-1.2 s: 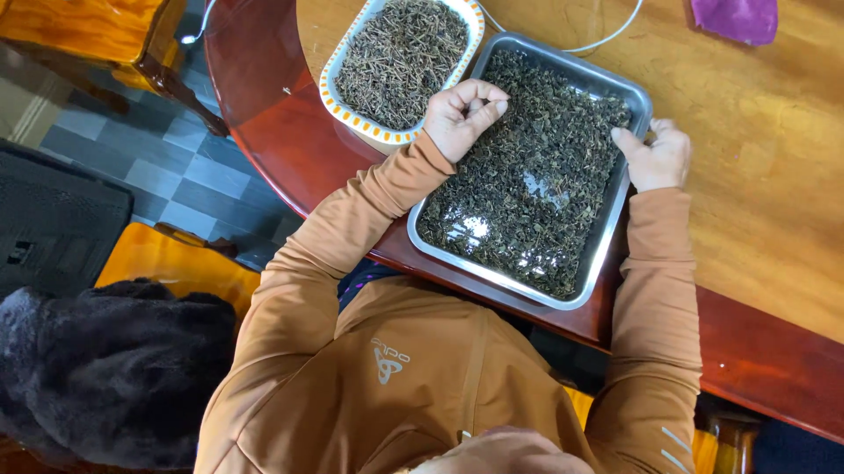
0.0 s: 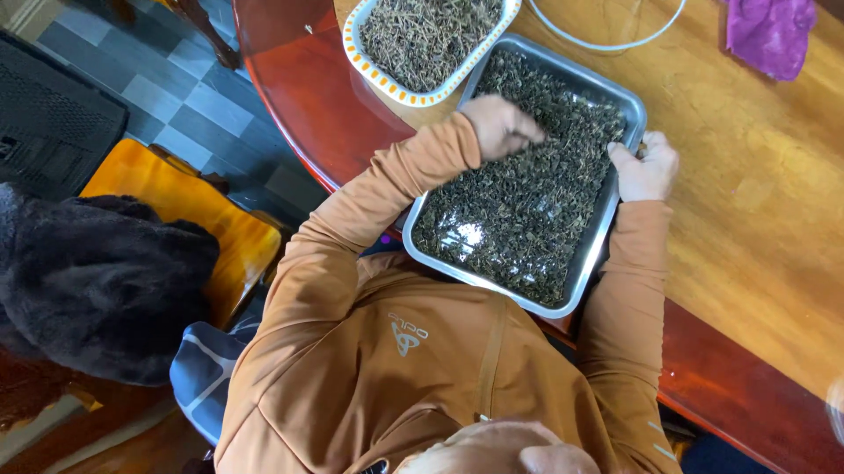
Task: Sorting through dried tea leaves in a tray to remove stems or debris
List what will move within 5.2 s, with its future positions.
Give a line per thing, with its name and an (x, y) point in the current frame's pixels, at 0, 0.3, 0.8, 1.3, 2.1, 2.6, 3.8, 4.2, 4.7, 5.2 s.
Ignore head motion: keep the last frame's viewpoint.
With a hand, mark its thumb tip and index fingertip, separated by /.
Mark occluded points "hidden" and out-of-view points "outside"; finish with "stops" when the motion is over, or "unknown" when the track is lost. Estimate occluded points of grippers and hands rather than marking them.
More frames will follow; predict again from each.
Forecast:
left hand: (528, 141)/(545, 137) (528, 120)/(537, 112) (530, 116)/(537, 112) (527, 185)/(526, 176) (532, 123)/(532, 127) (537, 82)/(544, 83) (558, 88)/(555, 95) (562, 130)/(564, 121) (562, 111)/(559, 114) (547, 83)/(536, 89)
right hand: (612, 143)/(629, 139) (614, 139)/(651, 131) (529, 168)/(532, 151) (560, 148)/(569, 143) (516, 162)/(521, 147) (519, 147)/(518, 145) (557, 127)/(560, 134) (572, 133)/(567, 144) (586, 134)/(585, 134) (583, 141)/(581, 139)

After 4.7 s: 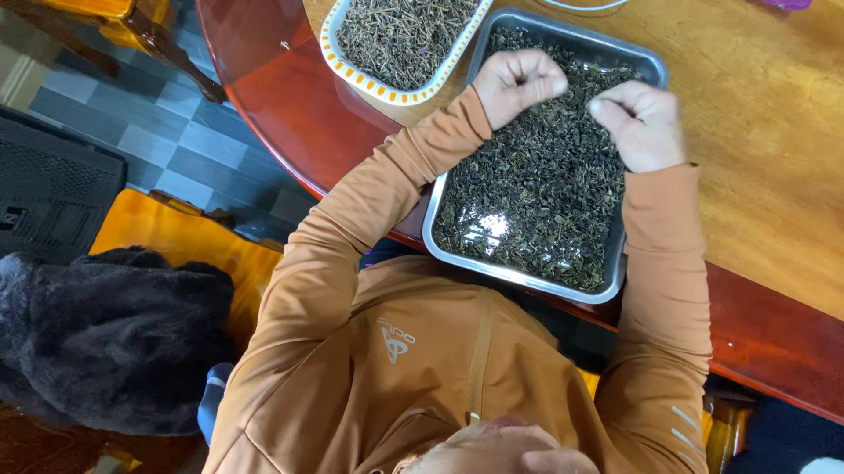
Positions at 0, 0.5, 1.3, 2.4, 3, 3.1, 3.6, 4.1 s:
left hand: (564, 85)/(561, 89) (541, 59)/(530, 67) (544, 84)/(550, 81) (552, 69)/(544, 76) (535, 113)/(531, 119) (544, 113)/(537, 117) (552, 91)/(540, 96) (537, 128)/(534, 127)
right hand: (592, 106)/(591, 106) (589, 113)/(587, 112) (612, 106)/(610, 105) (554, 135)/(558, 136) (563, 125)/(572, 130) (566, 123)/(574, 128) (563, 123)/(569, 120) (580, 125)/(581, 123)

